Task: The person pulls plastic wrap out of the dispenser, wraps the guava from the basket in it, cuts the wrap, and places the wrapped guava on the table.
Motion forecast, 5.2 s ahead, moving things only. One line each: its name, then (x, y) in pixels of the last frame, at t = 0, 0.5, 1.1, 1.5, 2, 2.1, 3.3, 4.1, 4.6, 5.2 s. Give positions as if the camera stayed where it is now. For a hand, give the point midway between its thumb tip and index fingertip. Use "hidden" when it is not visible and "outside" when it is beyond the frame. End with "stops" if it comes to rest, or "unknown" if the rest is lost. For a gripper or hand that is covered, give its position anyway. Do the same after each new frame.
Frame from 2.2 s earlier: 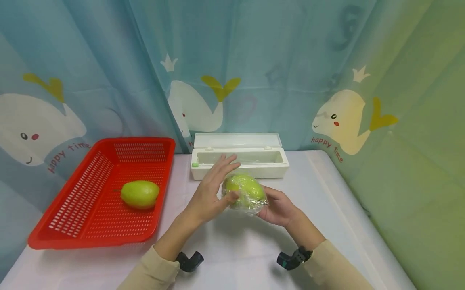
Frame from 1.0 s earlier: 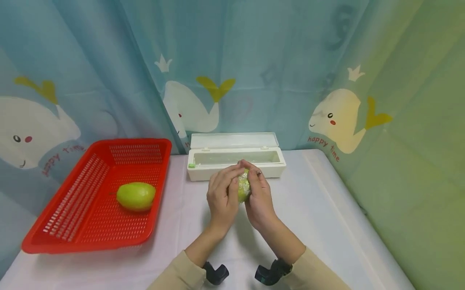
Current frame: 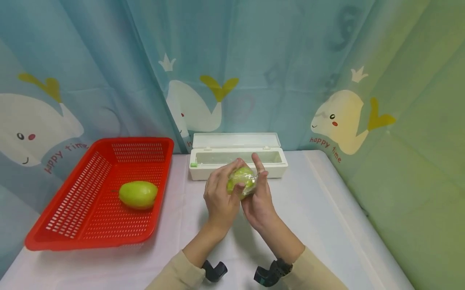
green guava in plastic wrap: (242, 182) (257, 184) (260, 186) (288, 187) (313, 182) (314, 182) (313, 170) stops
left hand: (240, 172) (222, 165) (249, 186) (273, 182) (299, 182) (300, 181) (296, 173) (269, 176) (221, 151) (215, 159)
right hand: (257, 162) (269, 163) (278, 174) (293, 180) (312, 173) (312, 172) (315, 159) (314, 157) (280, 152) (252, 160)

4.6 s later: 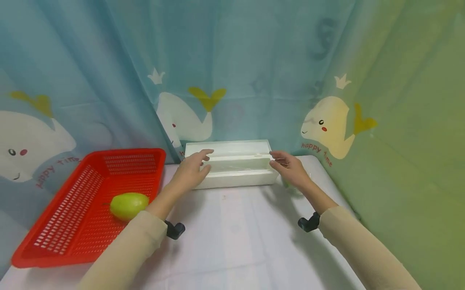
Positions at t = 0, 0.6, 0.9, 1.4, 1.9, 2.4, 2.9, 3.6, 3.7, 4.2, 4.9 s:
clear plastic wrap sheet: hidden hidden hidden hidden (219, 166) (221, 166) (221, 166) (225, 165) (225, 166) (227, 164) (229, 159)
left hand: (212, 159) (207, 167) (208, 169) (205, 169) (204, 166) (198, 167) (194, 169) (193, 164) (193, 164) (193, 160) (192, 153)
right hand: (271, 158) (244, 167) (243, 167) (241, 165) (230, 167) (242, 169) (246, 167) (258, 166) (258, 165) (262, 160) (267, 152)

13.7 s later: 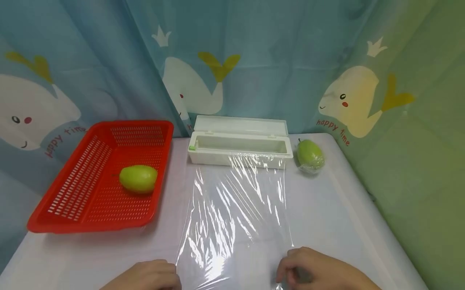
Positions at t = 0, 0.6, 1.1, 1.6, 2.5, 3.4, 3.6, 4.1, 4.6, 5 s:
clear plastic wrap sheet: (234, 226) (246, 236) stops
left hand: outside (198, 235) (190, 161) unknown
right hand: (287, 285) (283, 210) (293, 164) (291, 161) (287, 151) (234, 150) (208, 156) (161, 175) (132, 185) (133, 187)

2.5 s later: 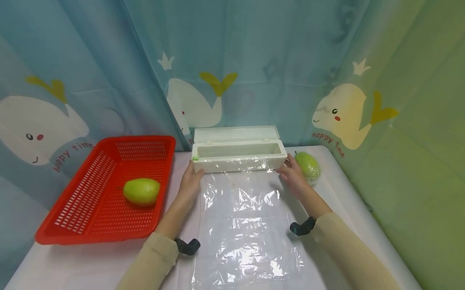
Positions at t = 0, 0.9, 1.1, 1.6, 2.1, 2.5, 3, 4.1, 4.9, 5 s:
green guava: (142, 192) (142, 192) (142, 192) (142, 192) (140, 192) (138, 192) (133, 194) (171, 179) (214, 187) (217, 190)
left hand: (197, 163) (129, 178) (119, 184) (121, 187) (122, 187) (123, 190) (122, 189) (156, 182) (203, 191) (206, 194)
right hand: (284, 162) (233, 161) (208, 167) (163, 185) (135, 195) (136, 198) (131, 194) (172, 178) (218, 190) (222, 193)

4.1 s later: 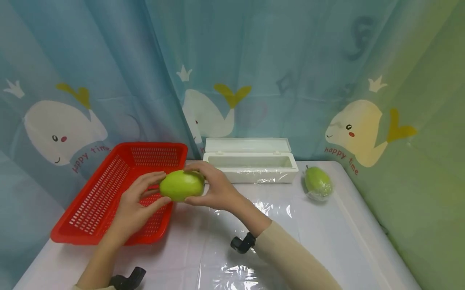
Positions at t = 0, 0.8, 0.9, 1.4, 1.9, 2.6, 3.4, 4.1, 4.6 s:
green guava: (182, 186) (223, 197) (226, 200) (237, 211) (242, 219) (249, 231) (252, 230) stops
left hand: (167, 188) (212, 200) (215, 203) (225, 214) (230, 223) (236, 233) (239, 228) (241, 229) (226, 240)
right hand: (182, 186) (227, 200) (230, 203) (242, 214) (246, 223) (253, 234) (256, 232) (257, 228) (266, 231)

